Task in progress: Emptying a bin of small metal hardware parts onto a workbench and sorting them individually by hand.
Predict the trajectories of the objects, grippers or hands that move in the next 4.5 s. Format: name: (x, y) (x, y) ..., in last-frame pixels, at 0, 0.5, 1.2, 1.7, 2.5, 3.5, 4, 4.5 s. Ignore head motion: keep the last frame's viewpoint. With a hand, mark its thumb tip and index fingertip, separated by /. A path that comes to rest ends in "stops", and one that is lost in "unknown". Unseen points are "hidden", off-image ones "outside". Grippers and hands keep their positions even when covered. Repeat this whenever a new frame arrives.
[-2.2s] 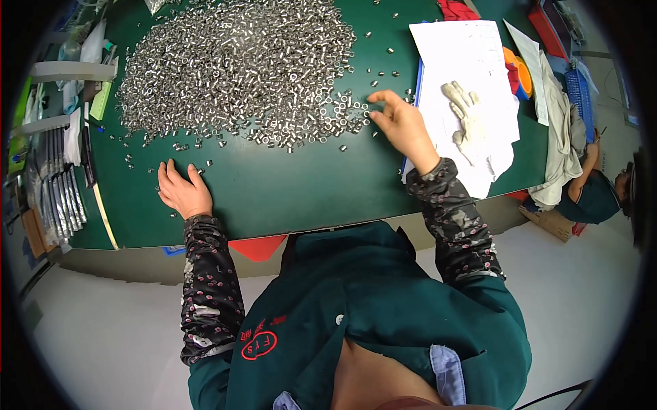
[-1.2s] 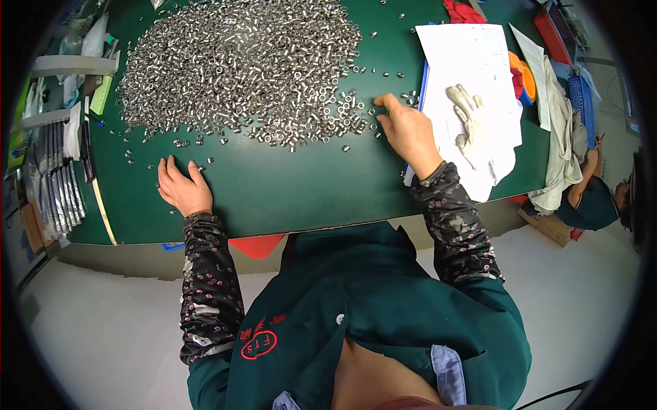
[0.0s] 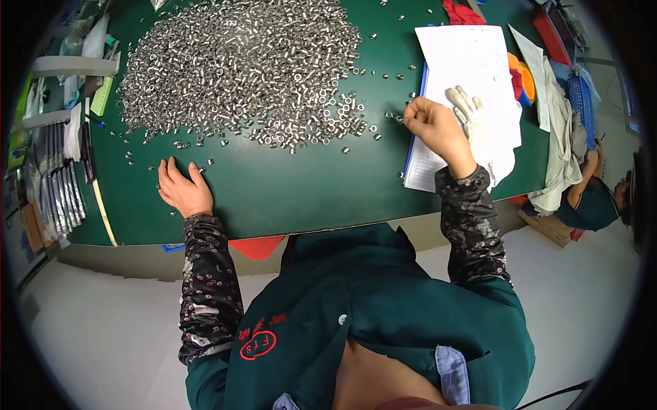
small metal bushing: (399, 119) (389, 145) (379, 135) hidden hidden hidden hidden hidden
left hand: (190, 165)/(169, 159) (290, 158)/(282, 141) (374, 132)/(382, 137) (384, 141)/(384, 137) unknown
right hand: (409, 122)/(410, 121) (397, 150)/(399, 151) (435, 145)/(433, 143) (424, 140)/(421, 144) (405, 112)/(413, 108) (386, 120)/(387, 118) (388, 132)/(395, 128) (369, 120)/(369, 113)

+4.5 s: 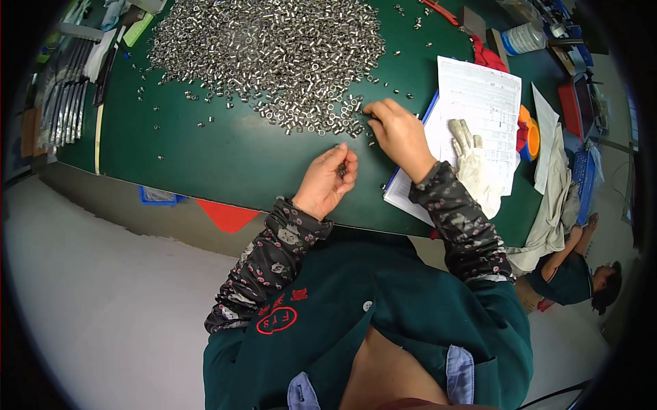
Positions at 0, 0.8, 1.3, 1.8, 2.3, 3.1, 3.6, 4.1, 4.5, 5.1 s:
handful of small metal bushings: (342, 169) (338, 168) (324, 175) (323, 173) (332, 170) (329, 171) (314, 174) (323, 171) (324, 173) hidden
left hand: (342, 146)/(349, 159) (341, 140)/(351, 158) (329, 150)/(337, 165) (327, 150)/(334, 164) (335, 143)/(344, 157) (328, 144)/(339, 157) (315, 153)/(325, 165) (324, 151)/(336, 162) (325, 153)/(336, 164) unknown
right hand: (370, 127)/(372, 120) (359, 153)/(357, 147) (362, 123)/(364, 109) (357, 121)/(364, 110) (351, 158)/(352, 152) (344, 154)/(342, 147) (379, 167)/(365, 142) (396, 140)/(396, 135) (394, 135)/(390, 125) (392, 132)/(393, 129)

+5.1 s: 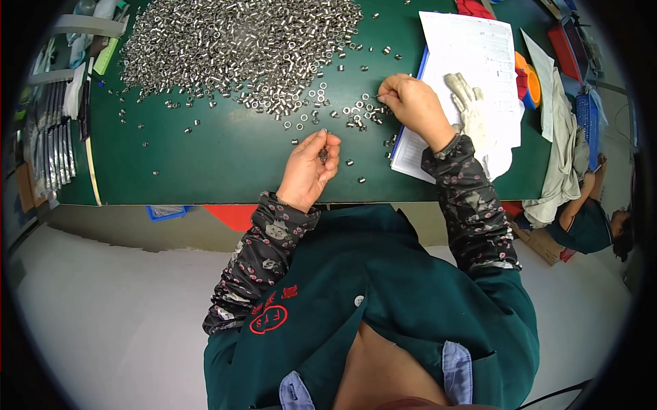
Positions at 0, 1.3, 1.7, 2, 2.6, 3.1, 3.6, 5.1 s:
small metal bushing: hidden hidden hidden (364, 104) (364, 126) (373, 135) hidden hidden
right hand: (386, 98)/(386, 95) (378, 98)/(380, 98) (366, 141)/(361, 134) (371, 108)/(371, 102) (371, 129)/(373, 126) (383, 141)/(386, 137) (398, 134)/(401, 130) (382, 106)/(383, 105)

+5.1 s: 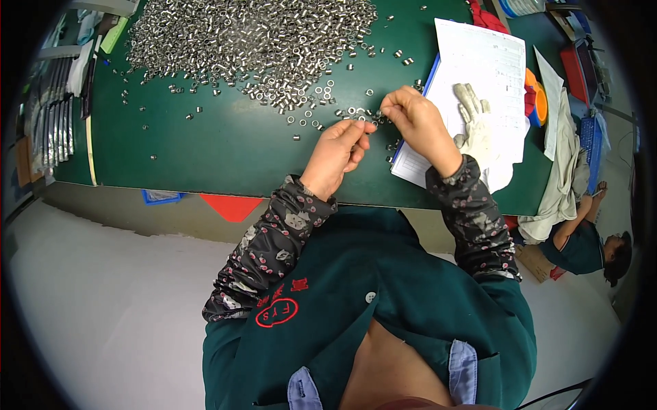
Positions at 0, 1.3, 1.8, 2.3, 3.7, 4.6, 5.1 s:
handful of small metal bushings: hidden (333, 163) (322, 163) (323, 153) (320, 159) (331, 160) (337, 161)
left hand: (362, 122)/(371, 135) (334, 137)/(345, 150) (324, 139)/(333, 150) (326, 129)/(338, 142) (325, 134)/(333, 145) (345, 134)/(355, 142) (343, 135)/(351, 147)
right hand: (388, 109)/(389, 108) (367, 121)/(369, 106) (362, 118)/(366, 112) (371, 125)/(373, 125) (355, 116)/(353, 109) (377, 136)/(378, 134) (373, 140)/(373, 134)

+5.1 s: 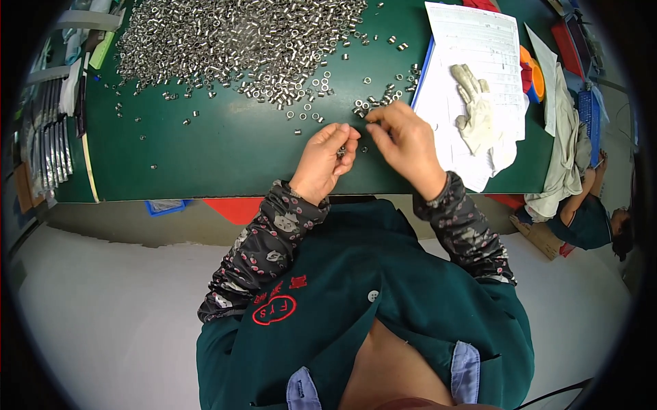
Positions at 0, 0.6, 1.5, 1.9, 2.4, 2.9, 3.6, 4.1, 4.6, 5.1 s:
handful of small metal bushings: (341, 153) (343, 147) (339, 148) (336, 148) (342, 149) (336, 155) hidden hidden hidden (282, 152)
left hand: (344, 125)/(354, 137) (348, 120)/(357, 132) (347, 121)/(351, 131) (332, 135)/(334, 138) (340, 156)/(347, 146) (331, 133)/(345, 150) (274, 120)/(283, 135) (275, 116)/(280, 133) (272, 124)/(287, 129) (277, 127)/(292, 132)
right hand: (376, 128)/(375, 122) (374, 121)/(376, 116) (378, 135)/(378, 124) (424, 123)/(429, 106) (431, 131)/(439, 131) (343, 179)/(339, 166) (351, 123)/(332, 103) (347, 130)/(333, 111) (341, 104)/(328, 88) (327, 93)/(325, 85)

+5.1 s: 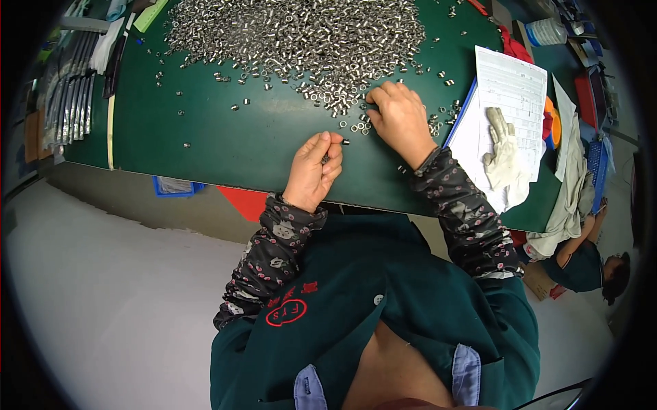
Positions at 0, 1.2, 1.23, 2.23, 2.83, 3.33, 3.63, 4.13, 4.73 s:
left hand: (325, 134)/(338, 141) (337, 134)/(346, 147) (336, 134)/(346, 147) (317, 139)/(327, 152) (330, 138)/(341, 146) (327, 137)/(336, 148) (332, 139)/(340, 150) (340, 135)/(350, 145) (342, 135)/(353, 140)
right hand: (375, 111)/(375, 104) (368, 108)/(374, 105) (369, 107)/(375, 105) (370, 132)/(365, 121) (358, 153)/(357, 147) (400, 173)/(405, 166) (379, 141)/(376, 132) (376, 143)/(377, 135) (377, 135)/(377, 125)

